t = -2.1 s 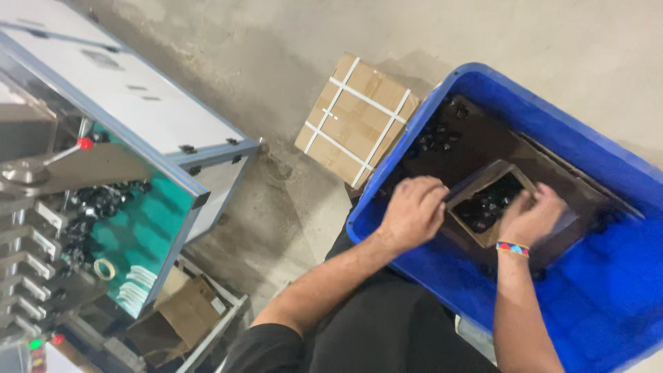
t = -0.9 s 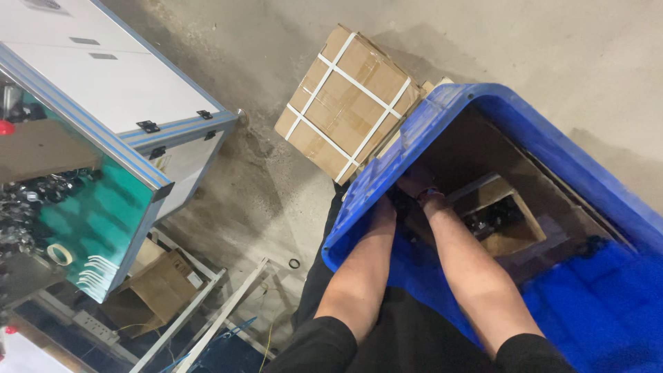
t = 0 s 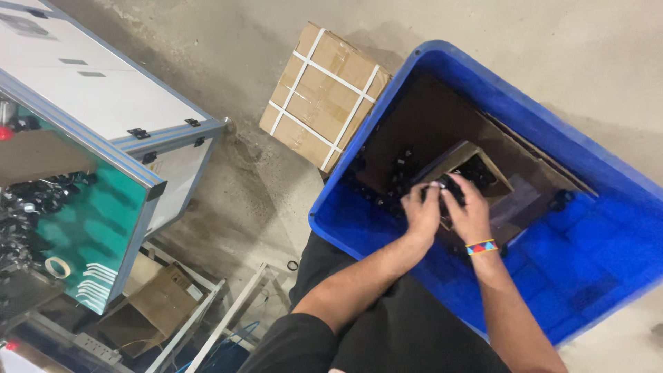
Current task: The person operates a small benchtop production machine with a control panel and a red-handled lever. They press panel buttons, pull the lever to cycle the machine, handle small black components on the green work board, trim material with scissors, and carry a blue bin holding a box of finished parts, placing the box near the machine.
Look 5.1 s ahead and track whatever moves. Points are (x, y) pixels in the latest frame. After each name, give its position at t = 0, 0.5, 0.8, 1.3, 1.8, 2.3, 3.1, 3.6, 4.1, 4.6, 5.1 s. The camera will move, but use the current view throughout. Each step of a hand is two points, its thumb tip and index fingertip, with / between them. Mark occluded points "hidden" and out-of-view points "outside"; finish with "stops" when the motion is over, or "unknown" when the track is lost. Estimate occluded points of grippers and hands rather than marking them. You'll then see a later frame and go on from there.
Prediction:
small open cardboard box: (471, 178) (471, 178) (471, 178) (471, 178) (471, 178) (471, 178) (471, 178) (471, 178) (456, 186) (455, 176) hidden
handful of black plastic bobbins: (397, 181) (397, 181) (397, 181) (389, 178) (395, 188) (488, 206) hidden hidden hidden hidden hidden
left hand: (434, 181)/(428, 181) (385, 163)/(355, 141) (382, 159)/(352, 143) (383, 164)/(364, 138) (403, 174)/(393, 174) (423, 152)/(412, 137) (415, 155)/(408, 138) (469, 212)/(482, 186) (377, 244)/(378, 233) (271, 267)/(267, 261) (200, 304)/(202, 300)
right hand: (438, 183)/(446, 164) (414, 230)/(422, 238) (417, 178)/(427, 181) (370, 144)/(383, 146) (392, 169)/(383, 170) (473, 196)/(498, 182) (437, 217)/(443, 207) (467, 230)/(487, 215) (443, 204)/(440, 199) (421, 199)/(429, 193) (247, 236)/(243, 222)

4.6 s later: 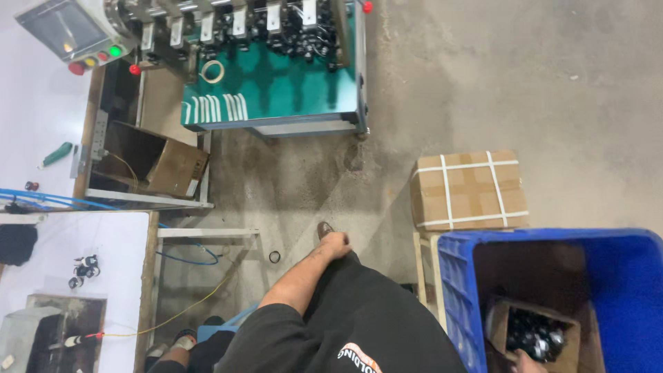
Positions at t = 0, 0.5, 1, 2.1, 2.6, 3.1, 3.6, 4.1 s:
left hand: (357, 247)/(352, 241) (269, 210)/(267, 209) (253, 225)/(249, 233) (222, 128)/(225, 139) (203, 120)/(208, 126) (134, 61)/(152, 74) (143, 53)/(163, 65) (144, 57)/(164, 68)
right hand: (517, 323)/(517, 325) (403, 214)/(415, 205) (341, 195)/(349, 201) (304, 112)/(312, 129) (340, 116)/(343, 129) outside outside outside

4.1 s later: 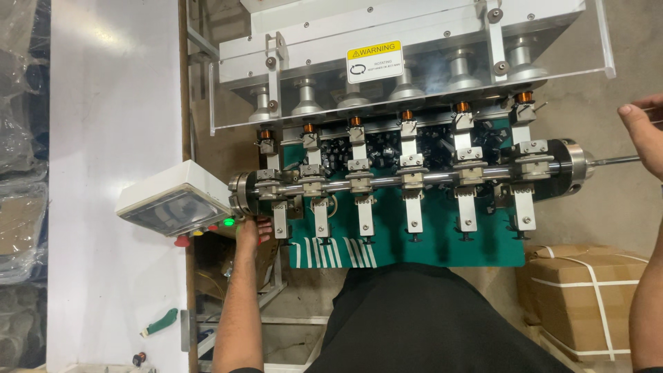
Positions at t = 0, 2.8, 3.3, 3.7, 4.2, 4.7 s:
left hand: (251, 206)/(270, 211) (215, 217)/(245, 208) (240, 240)/(277, 226) (367, 254)/(358, 269) (440, 288)/(425, 287) (482, 332)/(466, 325)
right hand: (625, 109)/(635, 111) (546, 161)/(544, 167) (558, 164)/(560, 154) (462, 359)/(464, 370) outside outside

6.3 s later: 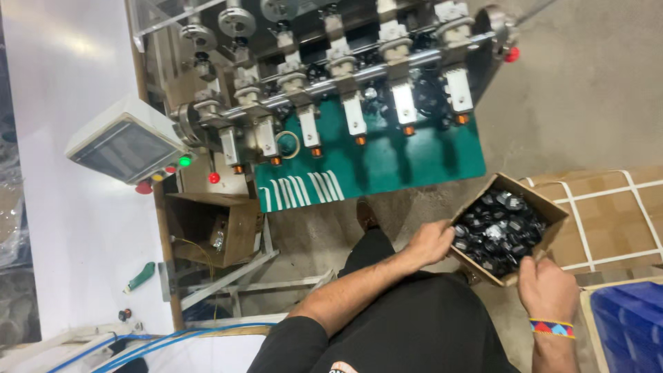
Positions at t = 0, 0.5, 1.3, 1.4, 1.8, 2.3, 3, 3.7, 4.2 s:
small open cardboard box: (504, 229) (424, 181) (393, 152) (393, 153) (396, 160) (371, 141) (377, 144) (372, 140) (386, 156)
left hand: (454, 223)/(455, 220) (379, 156)/(384, 165) (363, 158)/(366, 165) (363, 159)/(367, 165) (341, 182)/(347, 154) (323, 158)/(325, 140) (334, 170)/(335, 162) (340, 170)/(335, 160) (342, 170)/(334, 160)
right hand: (526, 258)/(538, 274) (449, 182)/(482, 159) (411, 142)/(414, 140) (407, 140)/(409, 133) (397, 163)/(415, 152) (377, 145)/(403, 149) (382, 151)/(411, 160) (368, 139)/(407, 138) (382, 152)/(420, 170)

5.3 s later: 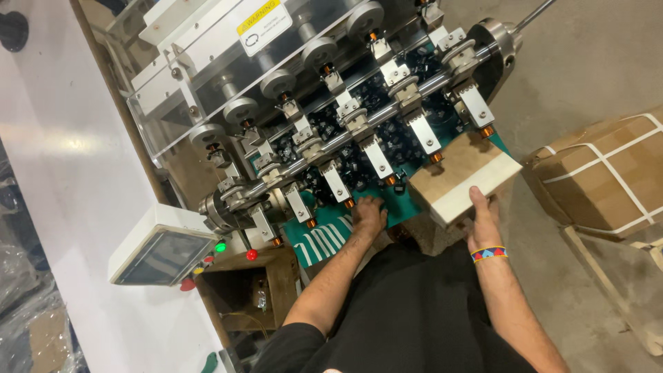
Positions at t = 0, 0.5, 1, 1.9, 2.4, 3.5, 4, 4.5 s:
small open cardboard box: (465, 178) (646, 247) hidden hidden hidden hidden hidden hidden
roll of masking tape: (305, 202) (305, 202) (305, 202) (305, 202) (305, 202) (378, 218) (444, 209) (464, 212)
left hand: (389, 208)/(385, 197) (432, 218)/(433, 210) (428, 210)/(425, 205) (391, 182)/(390, 167) (381, 195)/(380, 183) (370, 221)/(368, 212) (434, 208)/(431, 203) (451, 214)/(450, 208)
right hand: (477, 188)/(483, 181) outside outside (400, 173)/(389, 152) (389, 201)/(387, 193) (384, 232)/(384, 225) (446, 223)/(447, 216) (469, 228)/(469, 218)

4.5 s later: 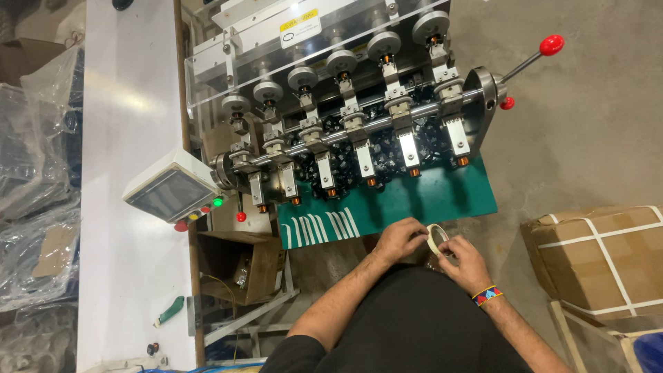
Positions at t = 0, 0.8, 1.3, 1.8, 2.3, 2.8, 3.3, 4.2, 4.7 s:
roll of masking tape: (438, 240) (435, 252) (433, 255) (429, 253) (424, 250) (412, 252) (415, 253) (403, 252) (404, 248)
strip of masking tape: hidden hidden (423, 235) (420, 219) stops
strip of masking tape: hidden hidden hidden hidden (415, 237) (412, 220) stops
left hand: (425, 238)/(426, 232) (434, 257)/(424, 247) (423, 223)/(413, 218) (418, 210)/(410, 195) (415, 227)/(407, 221) (408, 248)/(397, 234) (406, 216)/(399, 203) (396, 231)/(387, 218) (391, 201)/(390, 210)
right hand: (437, 255)/(439, 246) (432, 260)/(436, 252) (428, 239)/(423, 255) (412, 234)/(416, 250) (416, 237)/(411, 249) (391, 243)/(398, 243) (404, 221)/(400, 239) (390, 237)/(391, 246) (398, 229)/(391, 243)

